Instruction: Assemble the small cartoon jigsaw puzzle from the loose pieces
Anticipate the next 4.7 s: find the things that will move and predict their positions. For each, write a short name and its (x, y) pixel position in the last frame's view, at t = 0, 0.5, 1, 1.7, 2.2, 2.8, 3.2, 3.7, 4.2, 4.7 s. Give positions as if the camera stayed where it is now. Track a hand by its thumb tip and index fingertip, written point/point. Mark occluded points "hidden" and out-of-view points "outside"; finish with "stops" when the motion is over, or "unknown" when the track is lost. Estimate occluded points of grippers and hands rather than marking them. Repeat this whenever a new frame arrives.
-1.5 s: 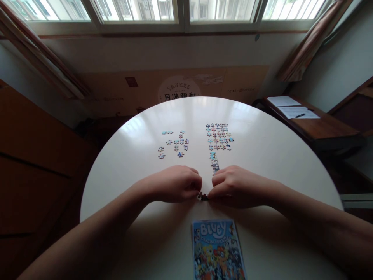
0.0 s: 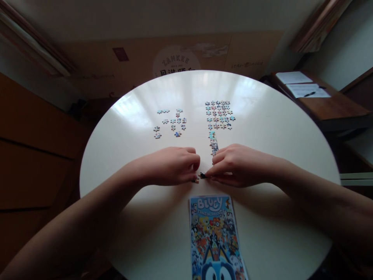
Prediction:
left hand: (195, 178)/(192, 175) (191, 180)/(190, 182) (195, 175)/(191, 175) (198, 173)/(190, 170) (198, 170)/(186, 169) (191, 171)/(180, 167) (192, 163)/(177, 164) (150, 115)/(144, 122) (146, 118)/(140, 120) (152, 113)/(134, 122)
right hand: (214, 178)/(211, 182) (214, 178)/(208, 181) (213, 178)/(210, 182) (214, 177)/(209, 180) (224, 153)/(227, 157) (222, 146)/(217, 144) (221, 147)/(216, 144) (224, 138)/(217, 137) (241, 138)/(238, 147) (246, 138)/(238, 148)

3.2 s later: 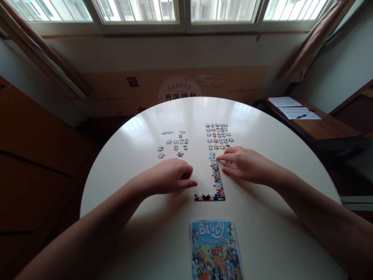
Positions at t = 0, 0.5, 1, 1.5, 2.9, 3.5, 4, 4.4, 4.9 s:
left hand: (195, 184)/(181, 184) (158, 137)/(152, 143) (154, 139)/(149, 142) (160, 136)/(145, 144) (166, 140)/(167, 134) (158, 134)/(155, 125) (153, 133)/(152, 123) (142, 132)/(145, 122) (140, 127)/(144, 123)
right hand: (222, 168)/(217, 165) (225, 160)/(219, 158) (241, 160)/(238, 169) (245, 161)/(238, 170) (234, 155)/(226, 160) (238, 151)/(235, 134) (234, 157)/(241, 128) (238, 154)/(246, 123) (235, 156)/(234, 132)

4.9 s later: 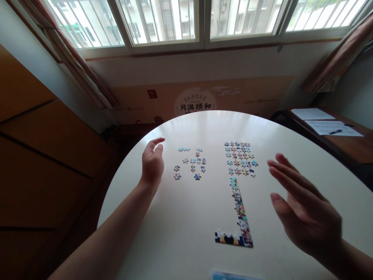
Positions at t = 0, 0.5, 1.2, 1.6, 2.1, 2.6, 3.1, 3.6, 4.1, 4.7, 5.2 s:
white and purple corner puzzle piece: (204, 161) (204, 161) (204, 161) (215, 167) (208, 205) (213, 208) (208, 227) (216, 235) (222, 237) (222, 237) (216, 237)
left hand: (161, 146)/(165, 140) (165, 147)/(167, 141) (207, 171)/(204, 162) (215, 178)/(215, 171) (204, 204)/(204, 207) (208, 208)/(209, 210) (202, 225)/(202, 226) (210, 230)/(210, 235) (216, 234)/(213, 234) (217, 234)/(213, 232) (217, 228)/(207, 222)
right hand: (271, 195)/(277, 173) (270, 191)/(267, 172) (264, 188)/(261, 171) (261, 187)/(253, 172) (264, 192)/(251, 194) (257, 216)/(246, 226) (251, 249)/(239, 260) (243, 244)/(230, 249) (238, 242)/(229, 245) (240, 242)/(230, 245) (252, 223)/(238, 226)

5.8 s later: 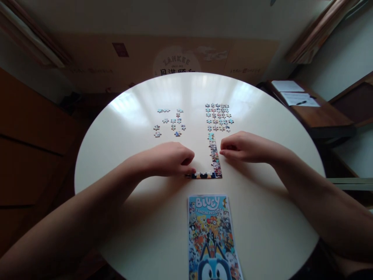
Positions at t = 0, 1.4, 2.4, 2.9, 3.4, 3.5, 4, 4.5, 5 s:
left hand: (192, 171)/(181, 169) (180, 136)/(165, 139) (144, 113)/(143, 114) (154, 113)/(155, 119) (145, 118)/(156, 123) (138, 113)/(148, 117) (131, 106)/(138, 105) (139, 113)/(144, 112) (145, 113)/(152, 113)
right hand: (223, 153)/(228, 157) (222, 146)/(210, 135) (242, 131)/(224, 128) (242, 127)/(228, 126) (244, 135)/(228, 138) (245, 137)/(229, 139) (240, 137)/(227, 142) (226, 139)/(219, 147) (226, 139)/(219, 146)

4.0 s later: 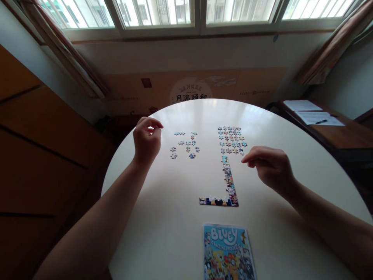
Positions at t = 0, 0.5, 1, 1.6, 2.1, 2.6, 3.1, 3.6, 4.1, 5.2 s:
blue and yellow edge puzzle piece: (192, 155) (192, 155) (192, 155) (191, 156) (197, 169) (196, 169) (196, 178) (200, 185) (201, 189) (202, 194)
left hand: (156, 131)/(162, 131) (161, 135)/(165, 134) (166, 136)/(172, 135) (190, 158)/(193, 157) (190, 164)/(200, 167) (194, 172)/(198, 173) (192, 181)/(194, 180) (196, 190)/(201, 186) (196, 192)/(200, 188) (201, 197)/(204, 194)
right hand: (258, 162)/(244, 167) (242, 163)/(235, 171) (242, 163)/(236, 170) (243, 162)/(235, 170) (239, 170)/(232, 181) (224, 196)/(214, 201) (220, 203)/(205, 204) stops

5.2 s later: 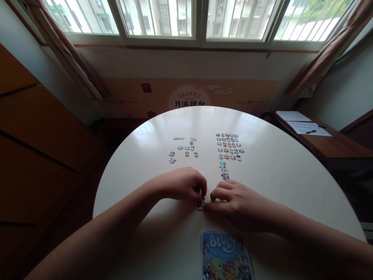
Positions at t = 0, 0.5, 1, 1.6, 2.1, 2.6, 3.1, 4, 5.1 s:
left hand: (200, 203)/(203, 201) (199, 201)/(197, 198) (195, 198)/(189, 188) (192, 200)/(187, 189) (191, 202)/(186, 191) (192, 198)/(186, 188) (195, 192)/(185, 183) (178, 133)/(177, 134) (181, 139)/(179, 139)
right hand: (218, 210)/(206, 209) (217, 211)/(207, 210) (235, 175)/(223, 178) (237, 158)/(230, 160) (236, 161)/(229, 165) (241, 161)/(234, 165) (246, 156)/(238, 158) (240, 157)/(234, 160) (239, 161)/(232, 164)

